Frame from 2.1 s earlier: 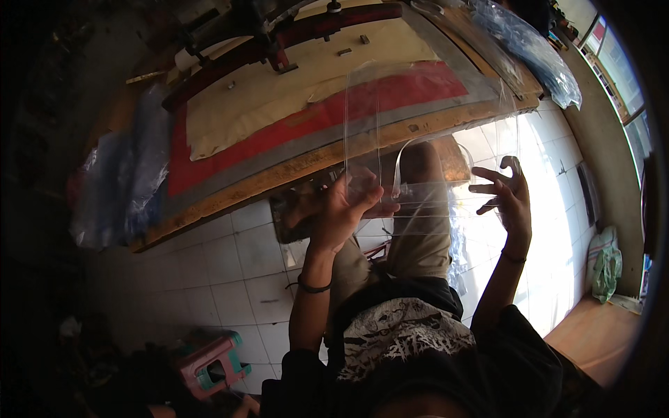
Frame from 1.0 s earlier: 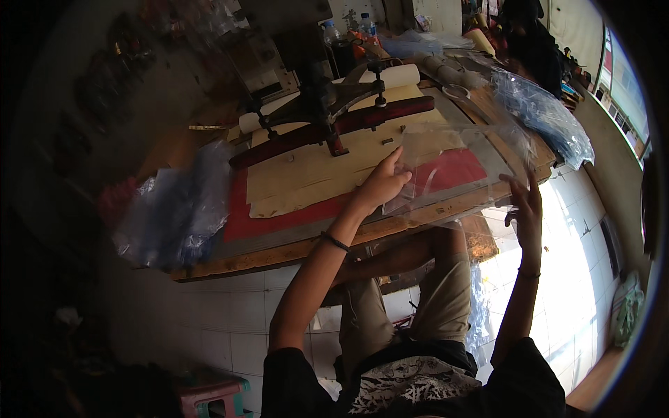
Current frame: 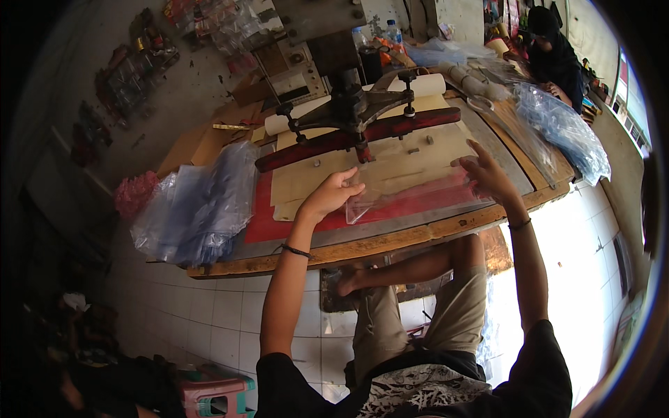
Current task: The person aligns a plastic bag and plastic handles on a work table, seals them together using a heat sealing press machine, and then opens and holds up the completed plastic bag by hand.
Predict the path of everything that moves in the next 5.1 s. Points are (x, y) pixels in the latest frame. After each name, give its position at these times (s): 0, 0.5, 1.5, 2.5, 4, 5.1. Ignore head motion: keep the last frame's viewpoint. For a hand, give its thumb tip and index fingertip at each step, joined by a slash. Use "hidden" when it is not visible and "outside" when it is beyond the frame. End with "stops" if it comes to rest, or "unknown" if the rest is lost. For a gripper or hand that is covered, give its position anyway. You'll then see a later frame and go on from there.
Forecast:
clear plastic bag: (412, 183) (386, 173) (400, 166) (396, 165) (393, 161) hidden
left hand: (363, 187)/(355, 169) (338, 176)/(330, 161) (350, 162)/(335, 152) (348, 165)/(339, 154) (351, 180)/(339, 161) unknown
right hand: (462, 161)/(468, 144) (437, 153)/(442, 136) (452, 146)/(450, 128) (448, 147)/(450, 128) (453, 125)/(453, 129) (414, 94)/(411, 93)

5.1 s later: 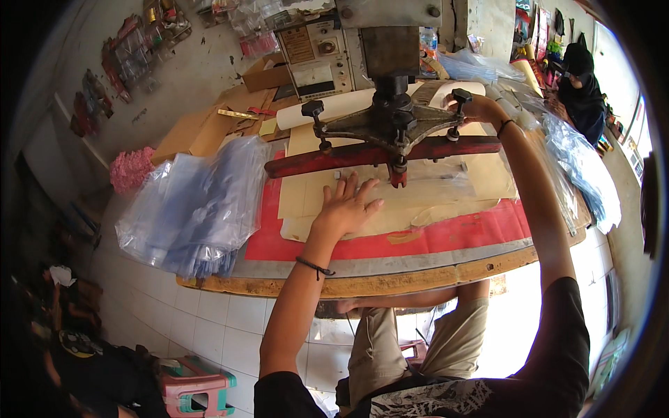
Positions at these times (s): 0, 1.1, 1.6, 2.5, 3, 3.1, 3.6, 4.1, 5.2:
clear plastic bag: hidden (414, 188) (415, 189) (410, 173) (412, 174) (408, 178) (410, 179) (411, 177) (412, 166)
right hand: (447, 109)/(443, 107) (448, 111)/(447, 111) (449, 117)/(450, 115) (435, 102)/(441, 97) (498, 129)/(497, 134) (491, 153)/(488, 161) (462, 154)/(457, 187) (459, 175)/(457, 182) (467, 161)/(462, 161)

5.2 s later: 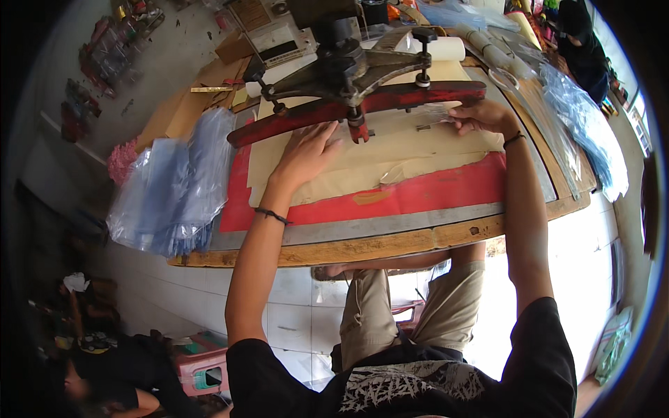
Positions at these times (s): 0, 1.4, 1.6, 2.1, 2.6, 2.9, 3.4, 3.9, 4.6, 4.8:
clear plastic bag: (389, 121) (385, 125) (382, 122) (361, 129) (356, 131) (354, 132) (356, 132) (377, 125) stops
left hand: (340, 146)/(330, 124) (337, 137)/(333, 129) (338, 138)/(336, 125) (338, 150)/(332, 126) (310, 139)/(306, 135) (315, 139)/(314, 130) (316, 140)/(313, 131) (328, 150)/(324, 128) (352, 155)/(355, 141) (358, 156)/(360, 130)
right hand: (451, 113)/(447, 114) (416, 164)/(422, 123) (411, 152)/(420, 118) (422, 157)/(422, 122) (424, 157)/(423, 120) (424, 152)/(424, 120) (428, 155)/(426, 122) (417, 159)/(416, 127) (398, 156)/(400, 124) (398, 153)/(403, 122)

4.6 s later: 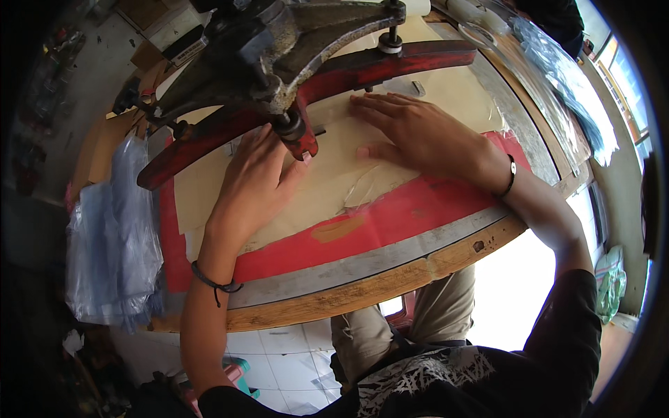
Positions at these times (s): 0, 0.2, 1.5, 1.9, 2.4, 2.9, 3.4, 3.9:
clear plastic bag: (324, 113) (331, 114) (326, 114) (324, 114) (294, 128) (324, 115) (327, 112) (322, 114)
left hand: (301, 160)/(301, 138) (310, 159)/(306, 121) (284, 174)/(253, 141) (291, 173)/(258, 141) (287, 171)/(261, 144) (282, 169)/(277, 139) (283, 168)/(271, 153) (284, 178)/(253, 150)
right hand: (365, 152)/(360, 104) (364, 147)/(364, 100) (401, 139)/(402, 98) (407, 140)/(408, 101) (414, 138)/(407, 97) (382, 151)/(378, 103) (370, 148)/(369, 102) (400, 145)/(404, 97)

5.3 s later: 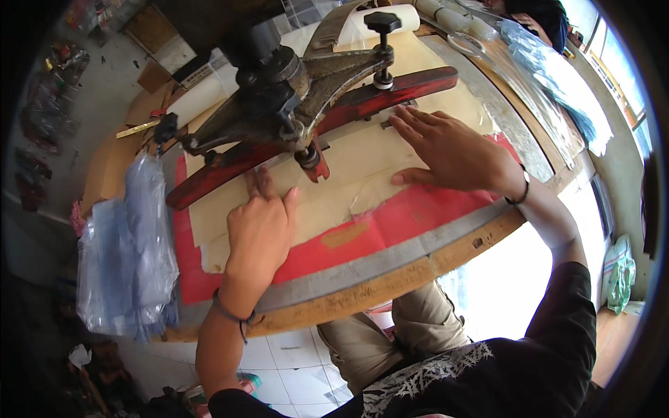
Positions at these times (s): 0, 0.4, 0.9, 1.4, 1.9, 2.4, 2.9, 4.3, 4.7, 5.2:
left hand: (290, 192)/(258, 168) (290, 257)/(268, 223) (284, 304)/(259, 303) (283, 299)/(262, 303) (282, 300)/(261, 299) (281, 297)/(259, 298) (281, 299)/(259, 296) (270, 188)/(264, 171) (273, 190)/(267, 164) (274, 194)/(271, 181)
right hand: (397, 176)/(399, 112) (442, 183)/(433, 141) (496, 207)/(483, 193) (498, 212)/(481, 197) (496, 212)/(482, 197) (492, 209)/(481, 197) (491, 208)/(481, 198) (418, 122)/(405, 104) (421, 123)/(410, 109) (522, 97)/(525, 92)

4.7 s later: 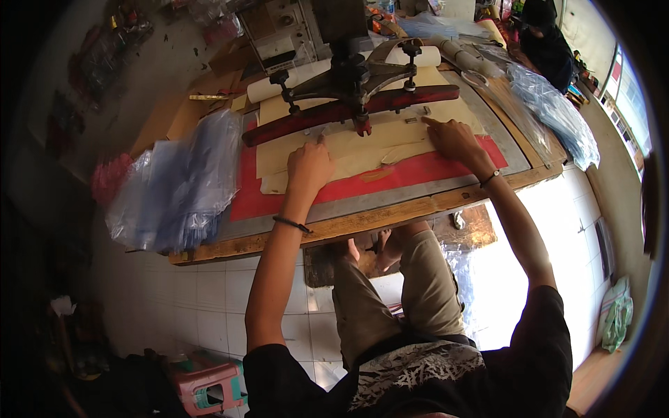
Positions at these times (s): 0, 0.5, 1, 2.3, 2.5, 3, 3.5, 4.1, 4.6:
clear plastic handle strip: hidden (535, 127) (513, 100) (375, 146) (370, 144) (379, 151) (371, 154) (375, 150) (380, 147)
left hand: (325, 155)/(323, 139) (326, 158)/(326, 149) (330, 154)/(330, 148) (339, 159)/(340, 155) (332, 153)/(332, 149) (335, 150)/(342, 142) (339, 145)/(343, 138) stops
right hand: (434, 130)/(428, 120) (516, 122)/(520, 120) (521, 99)/(522, 98) (413, 137)/(411, 137) (410, 137)/(410, 136) (417, 142)/(411, 136) (414, 143)/(405, 136) (423, 136)/(412, 129) (423, 134)/(412, 125)

